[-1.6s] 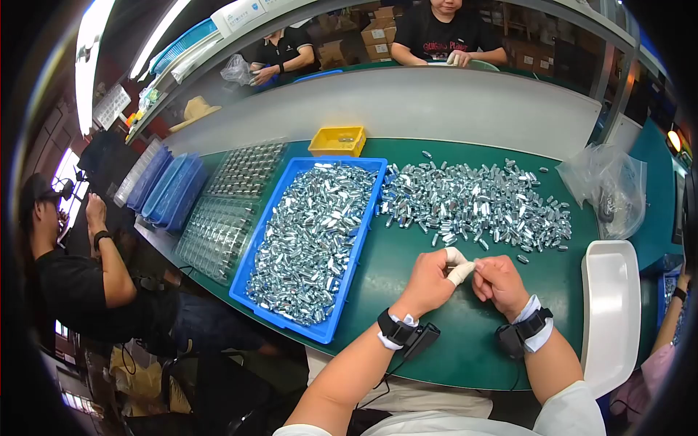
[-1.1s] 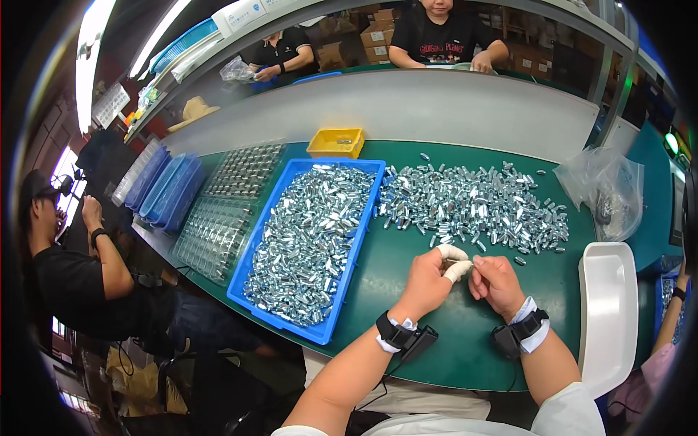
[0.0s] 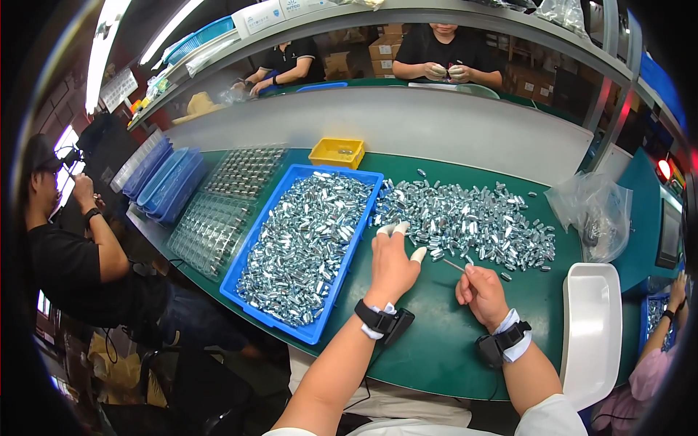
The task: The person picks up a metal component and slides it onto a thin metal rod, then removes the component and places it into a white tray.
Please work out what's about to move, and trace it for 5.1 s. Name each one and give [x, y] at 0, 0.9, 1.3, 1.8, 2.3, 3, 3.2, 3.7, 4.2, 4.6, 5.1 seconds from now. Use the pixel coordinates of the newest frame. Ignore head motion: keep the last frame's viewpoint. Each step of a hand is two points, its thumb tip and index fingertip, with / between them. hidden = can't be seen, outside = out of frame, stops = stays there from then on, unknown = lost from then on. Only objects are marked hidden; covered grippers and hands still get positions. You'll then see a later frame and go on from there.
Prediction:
small silver metal component: hidden hidden [425, 247] [437, 257] [430, 260] [432, 270] [435, 271] [441, 273] [442, 276] [437, 275] [430, 272]
left hand: [414, 248]/[405, 229] [422, 253]/[420, 247] [432, 251]/[432, 247] [434, 255]/[439, 251] [436, 264]/[441, 259] [444, 274]/[446, 274] [452, 279]/[446, 285] [459, 274]/[454, 277] [457, 278]/[453, 276] [451, 279]/[448, 276] [443, 274]/[443, 275]
right hand: [470, 266]/[466, 288] [468, 266]/[463, 287] [470, 266]/[464, 286] [472, 266]/[467, 287] [468, 269]/[465, 291] [461, 275]/[459, 296] [459, 277]/[457, 298] [467, 272]/[466, 295] [467, 272]/[469, 296] [461, 271]/[468, 297] [457, 273]/[456, 299]

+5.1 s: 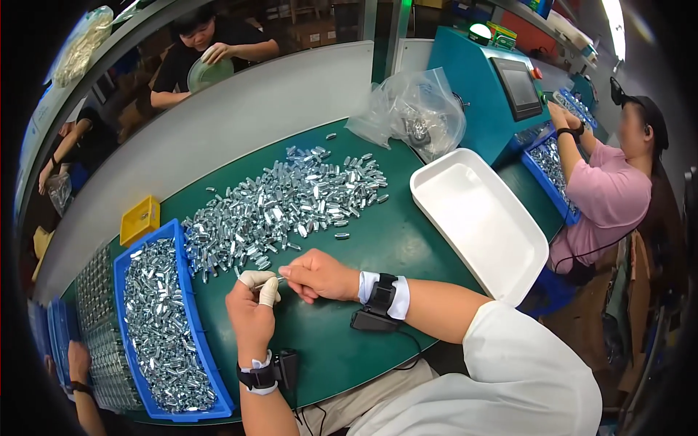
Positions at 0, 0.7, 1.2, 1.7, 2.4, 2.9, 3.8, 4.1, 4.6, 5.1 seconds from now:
thin metal rod: [282, 277] [278, 266] [280, 263] [281, 268] hidden hidden [286, 262] [276, 261] stops
small silver metal component: hidden hidden [236, 275] [253, 271] [275, 285] [272, 281] hidden hidden hidden hidden
left hand: [273, 279]/[273, 279] [174, 286]/[174, 281] [242, 273]/[236, 273] [251, 270]/[246, 260] [289, 269]/[286, 286] [286, 269]/[284, 275] [216, 273]/[222, 272] [180, 282]/[166, 279] [220, 274]/[213, 272] [235, 268]/[228, 261]
right hand: [282, 270]/[303, 293] [291, 255]/[307, 276] [294, 253]/[309, 275] [293, 257]/[309, 278] [293, 262]/[309, 283] [296, 258]/[315, 280] [297, 254]/[309, 277] [290, 251]/[302, 273] stops

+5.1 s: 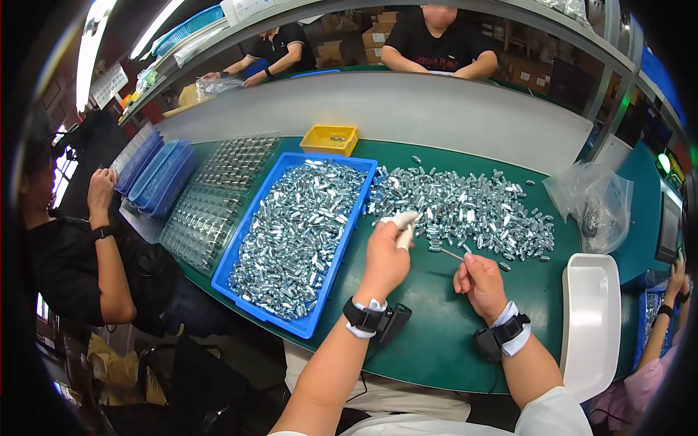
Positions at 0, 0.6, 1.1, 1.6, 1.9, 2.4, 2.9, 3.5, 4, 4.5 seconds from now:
thin metal rod: [453, 255] [454, 264] [462, 268] [459, 263] [457, 260] [454, 255] [457, 256] [445, 258] [446, 267] [452, 268]
small silver metal component: [409, 223] [431, 260] [445, 270] [440, 271] hidden hidden hidden hidden hidden hidden
small silver metal component: hidden hidden hidden hidden hidden hidden hidden [422, 251] [434, 264] [431, 268]
left hand: [413, 235]/[412, 226] [445, 260]/[439, 258] [460, 271]/[450, 271] [459, 269]/[453, 267] [455, 269]/[451, 268] [347, 214]/[332, 204] [382, 230]/[375, 221] [424, 248]/[421, 244] [439, 263]/[437, 264] [448, 267]/[444, 267]
right hand: [469, 255]/[463, 276] [461, 262]/[457, 285] [468, 260]/[471, 287] [467, 262]/[472, 289] [467, 262]/[471, 288] [471, 252]/[471, 278] [471, 253]/[470, 279] [463, 255]/[461, 280] [456, 265]/[454, 288] [458, 262]/[457, 289]

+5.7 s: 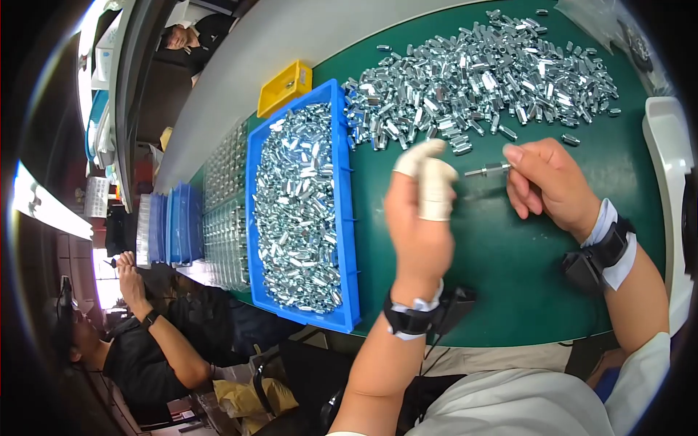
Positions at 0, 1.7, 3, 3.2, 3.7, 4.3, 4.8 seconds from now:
thin metal rod: [489, 170] [499, 164] [497, 154] [499, 156] [503, 161] [509, 167] [508, 166]
left hand: [426, 164]/[440, 144] [453, 167]/[467, 146] [255, 174]/[317, 93] [237, 212]/[266, 168] [274, 195]/[318, 177] [510, 182]/[504, 161] [500, 167]/[496, 170]
right hand: [509, 146]/[533, 197] [517, 145]/[538, 190] [522, 132]/[544, 179] [516, 135]/[537, 182] [513, 131]/[534, 175] [514, 150]/[532, 193] [514, 154]/[527, 195]

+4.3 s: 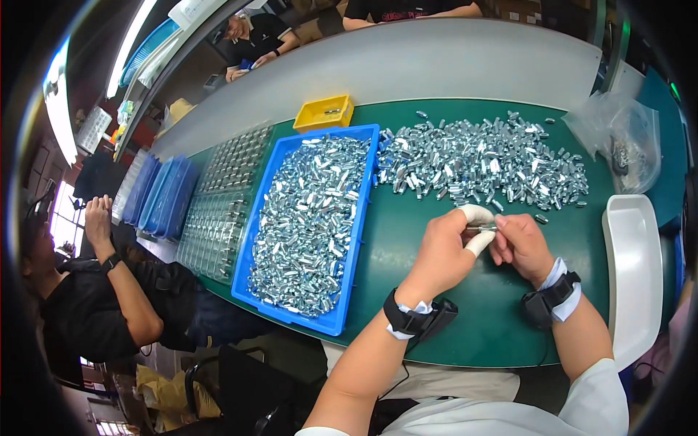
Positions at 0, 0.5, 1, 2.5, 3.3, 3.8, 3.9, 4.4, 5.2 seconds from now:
thin metal rod: [493, 228] [493, 227] [495, 226] [488, 207] [485, 220] [486, 221] [486, 222] [487, 223] [485, 207]
small silver metal component: hidden hidden hidden hidden [462, 215] [464, 230] [470, 232] hidden hidden
left hand: [494, 236]/[492, 221] [487, 226]/[483, 229] [494, 228]/[490, 225] [418, 197]/[409, 193] [465, 214]/[464, 203] [490, 229]/[479, 241] [491, 228]/[478, 240] [478, 217]/[477, 223] [432, 208]/[421, 200]
right hand: [499, 216]/[505, 248] [499, 219]/[502, 250] [501, 214]/[505, 246] [507, 203]/[503, 229] [502, 213]/[501, 239] [494, 222]/[492, 247] [498, 221]/[499, 248] [497, 215]/[497, 244] [504, 205]/[499, 232]

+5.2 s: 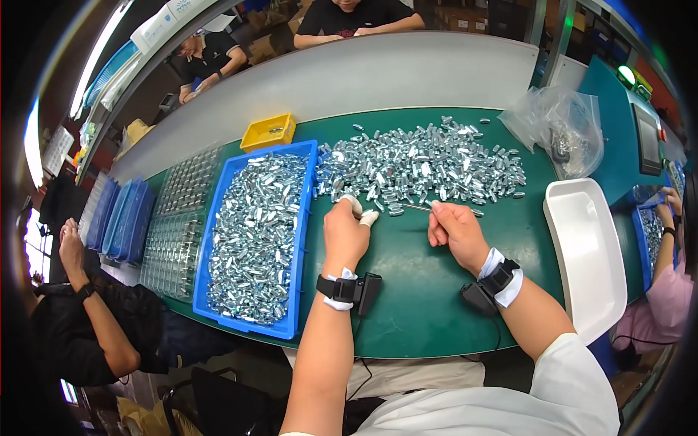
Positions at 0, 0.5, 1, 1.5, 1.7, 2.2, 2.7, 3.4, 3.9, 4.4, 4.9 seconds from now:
thin metal rod: [418, 207] [418, 212] [417, 226] [427, 229] [424, 224] [416, 214] [408, 214] [411, 222] [414, 221] [407, 230] [419, 226]
small silver metal component: hidden [394, 213] [388, 228] [407, 235] [406, 232] hidden hidden hidden hidden hidden hidden
left hand: [371, 213]/[359, 208] [398, 220]/[399, 210] [408, 224]/[408, 228] [431, 230]/[417, 238] [432, 225]/[421, 233] [334, 192]/[342, 195] [380, 205]/[365, 195] [389, 217]/[391, 209] [387, 218]/[389, 210] [399, 223]/[398, 233] [412, 220]/[410, 226]
right hand: [437, 204]/[435, 229] [434, 210]/[434, 235] [425, 221]/[427, 244] [431, 220]/[436, 246] [427, 217]/[434, 244] [431, 212]/[433, 238] [429, 210]/[430, 235] [427, 214]/[428, 239] [428, 215]/[428, 239] [415, 228]/[420, 248] [424, 221]/[428, 247]

